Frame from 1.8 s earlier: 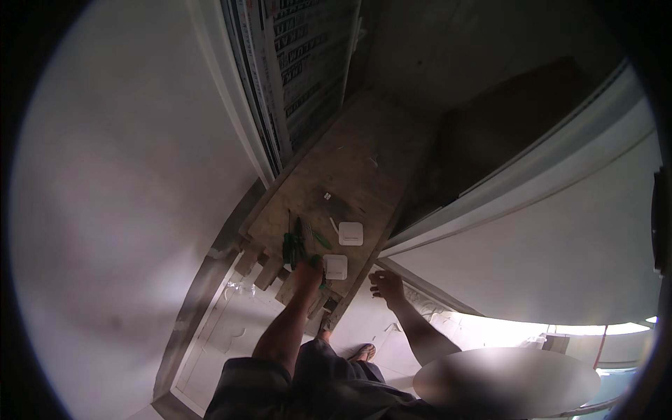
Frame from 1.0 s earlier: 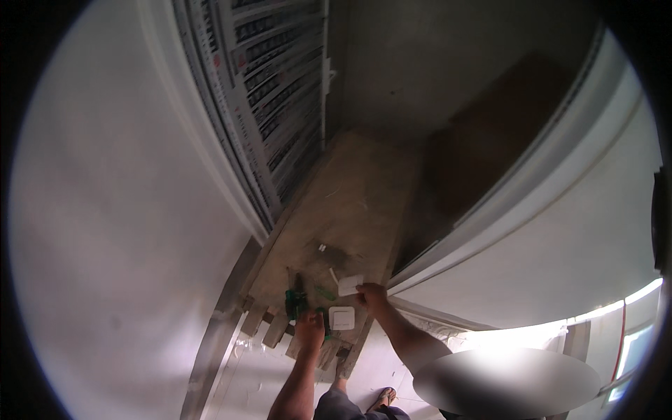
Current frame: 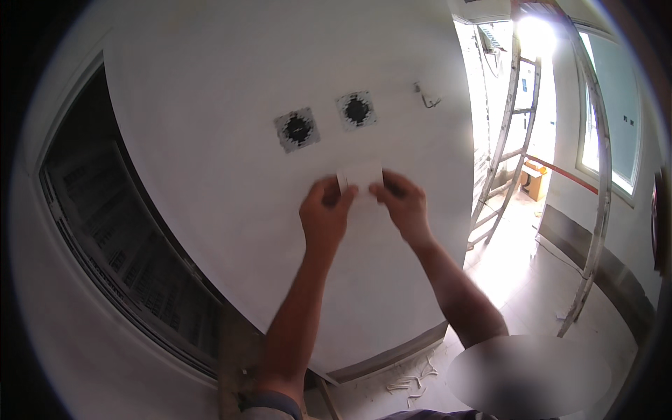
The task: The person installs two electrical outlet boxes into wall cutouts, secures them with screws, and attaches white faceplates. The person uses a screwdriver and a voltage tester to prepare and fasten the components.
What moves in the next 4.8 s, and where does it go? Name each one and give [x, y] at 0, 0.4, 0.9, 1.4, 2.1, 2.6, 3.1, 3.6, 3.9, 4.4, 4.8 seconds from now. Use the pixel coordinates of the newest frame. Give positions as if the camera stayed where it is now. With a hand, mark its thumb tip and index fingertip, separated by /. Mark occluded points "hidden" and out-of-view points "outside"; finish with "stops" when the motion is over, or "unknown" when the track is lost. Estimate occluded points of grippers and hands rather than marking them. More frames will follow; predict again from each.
white single-rocker switch faceplate: [360, 178] [355, 113] [351, 112] [352, 111] [352, 109] stops
white double-rocker switch faceplate: [276, 403] [276, 403] [276, 403] [276, 403] [276, 403] [276, 403] [276, 403] [276, 403] [276, 403] [286, 407] [297, 396]
left hand: [352, 189]/[338, 181] [347, 117]/[331, 115] [343, 116]/[328, 112] [343, 115]/[328, 113] [346, 113]/[328, 112] [348, 113]/[328, 117] [374, 245]/[368, 243] [306, 409]/[305, 412] [282, 414]/[273, 410] [284, 406]/[281, 402] [302, 399]/[297, 393]
right hand: [372, 188]/[377, 176] [370, 114]/[372, 108] [365, 113]/[367, 107] [367, 112]/[368, 108] [366, 110]/[369, 108] [365, 110]/[372, 111] [370, 134]/[351, 102] [424, 334]/[425, 332] [406, 394]/[405, 394] [397, 401]/[399, 401] [341, 391]/[344, 381]

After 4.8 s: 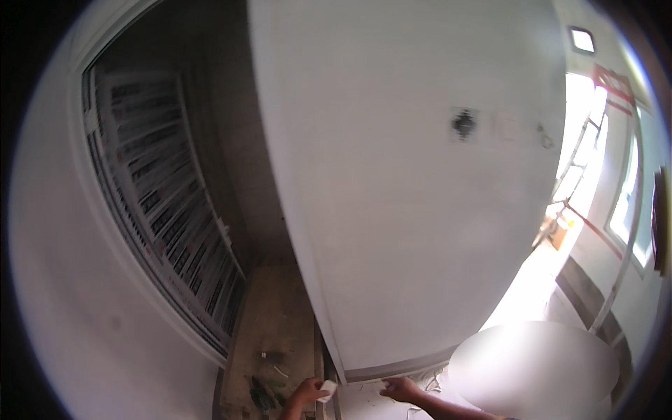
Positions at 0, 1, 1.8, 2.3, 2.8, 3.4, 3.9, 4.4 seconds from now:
white double-rocker switch faceplate: [327, 391] [461, 131] [458, 124] [456, 124] stops
left hand: [330, 394]/[324, 387] [454, 136]/[439, 128] [450, 124]/[433, 121] [452, 124]/[433, 122] [449, 125]/[433, 124] [456, 142]/[463, 121] [461, 167]/[466, 134] [461, 171]/[464, 128]
right hand: [381, 392]/[384, 383] [474, 140]/[471, 133] [474, 126]/[474, 122] [468, 126]/[473, 130] [465, 126]/[472, 129] [469, 207]/[468, 208] [456, 409]/[458, 407] outside

